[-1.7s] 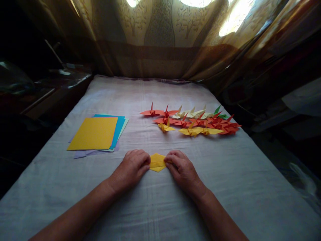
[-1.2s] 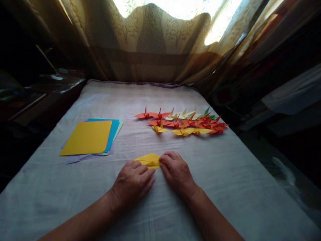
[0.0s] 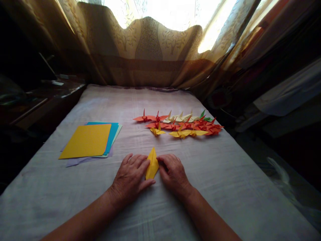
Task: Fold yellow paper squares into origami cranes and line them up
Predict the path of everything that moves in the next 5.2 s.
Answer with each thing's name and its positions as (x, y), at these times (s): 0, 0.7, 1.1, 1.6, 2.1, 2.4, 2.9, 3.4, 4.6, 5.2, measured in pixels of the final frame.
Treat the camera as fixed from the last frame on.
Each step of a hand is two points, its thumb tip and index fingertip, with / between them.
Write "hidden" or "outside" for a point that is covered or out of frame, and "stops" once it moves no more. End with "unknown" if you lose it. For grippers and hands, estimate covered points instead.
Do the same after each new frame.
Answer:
left hand: (154, 178)/(151, 163) (144, 170)/(149, 169) (146, 170)/(148, 170) (146, 168)/(146, 170) (145, 167)/(146, 167) (145, 166)/(146, 168) (146, 166)/(146, 167) (145, 165)/(148, 162) (136, 189)/(143, 168) (151, 186)/(152, 164)
right hand: (162, 165)/(156, 160) (152, 171)/(150, 170) (152, 169)/(150, 168) (153, 166)/(152, 169) (154, 164)/(154, 167) (153, 163)/(154, 166) (152, 164)/(154, 166) (158, 162)/(156, 165) unknown

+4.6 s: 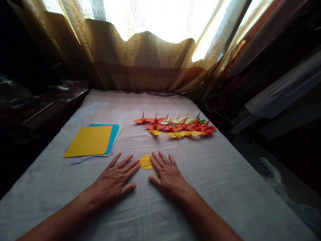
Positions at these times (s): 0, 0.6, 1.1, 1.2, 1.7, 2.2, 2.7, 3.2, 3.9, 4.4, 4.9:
left hand: (136, 186)/(143, 166) (150, 182)/(151, 162) (148, 177)/(150, 163) (148, 176)/(150, 164) (146, 169)/(147, 168) (141, 168)/(144, 169) (140, 165)/(138, 166) (138, 162)/(139, 160) (139, 170)/(138, 173) (139, 167)/(137, 170) (138, 165)/(136, 170)

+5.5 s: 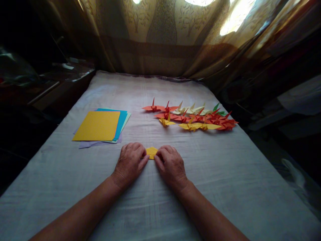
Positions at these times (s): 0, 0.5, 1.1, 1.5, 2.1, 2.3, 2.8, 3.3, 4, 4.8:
left hand: (146, 155)/(144, 158) (149, 155)/(144, 158) (141, 154)/(142, 157) (150, 162)/(152, 156) (154, 167)/(155, 152) (147, 161)/(155, 154) (142, 157)/(148, 157) (151, 157)/(151, 158) (149, 154)/(149, 156) (149, 154)/(151, 156)
right hand: (157, 154)/(157, 158) (153, 156)/(157, 158) (161, 156)/(158, 156) (160, 157)/(159, 155) (164, 154)/(153, 146) (160, 158)/(151, 150) (155, 158)/(155, 157) (153, 158)/(153, 157) (156, 154)/(157, 157) (156, 152)/(157, 155)

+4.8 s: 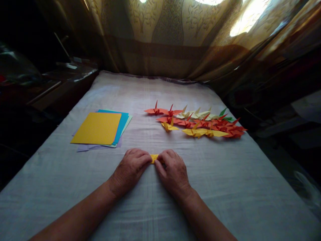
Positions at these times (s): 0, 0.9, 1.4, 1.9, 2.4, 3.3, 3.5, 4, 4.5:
yellow partly folded origami paper: (154, 159) (155, 159) (153, 158) (152, 158) (150, 158) (151, 157) (151, 158) (150, 148) (151, 156)
left hand: (149, 162)/(151, 163) (146, 162)/(150, 164) (150, 164)/(151, 163) (150, 163)/(150, 163) (146, 157)/(146, 156) (149, 160)/(148, 161) (146, 157)/(145, 159) (147, 152)/(144, 153) (152, 160)/(150, 157)
right hand: (157, 160)/(158, 163) (161, 161)/(160, 164) (156, 162)/(153, 160) (153, 161)/(153, 161) (155, 154)/(153, 154) (154, 157)/(154, 161) (154, 156)/(154, 152) (152, 155)/(151, 148) (152, 157)/(154, 156)

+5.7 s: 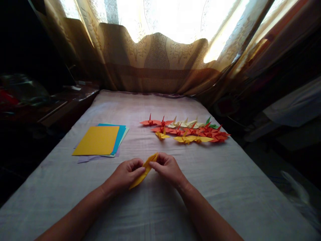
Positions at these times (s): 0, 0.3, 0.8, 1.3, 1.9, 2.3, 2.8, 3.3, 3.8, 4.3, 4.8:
yellow partly folded origami paper: (145, 169) (151, 167) (155, 162) (155, 164) (155, 161) (155, 167) stops
left hand: (148, 169)/(145, 172) (144, 170)/(148, 161) (153, 190)/(157, 167) (154, 192)/(157, 168) (158, 180)/(158, 167) (148, 182)/(155, 170) (152, 175)/(155, 169) (152, 168)/(154, 168) (152, 164)/(152, 165) (152, 162)/(151, 160) (151, 161)/(151, 157)
right hand: (149, 163)/(149, 163) (157, 159)/(156, 161) (160, 158)/(156, 150) (157, 168)/(154, 154) (163, 170)/(155, 161) (161, 171)/(153, 163) (162, 177)/(154, 165) (159, 170)/(154, 165) (159, 164)/(156, 164) stops

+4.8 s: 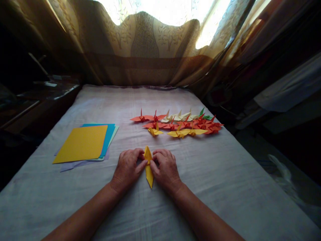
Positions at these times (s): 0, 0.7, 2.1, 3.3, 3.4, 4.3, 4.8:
yellow partly folded origami paper: (148, 166) (149, 166) (149, 166) (148, 165) (148, 164) (148, 165) (144, 159)
right hand: (152, 161)/(152, 163) (154, 161)/(153, 157) (151, 161)/(148, 156) (150, 161)/(148, 156) (150, 161)/(148, 156) (151, 163)/(147, 158) (149, 165)/(145, 153)

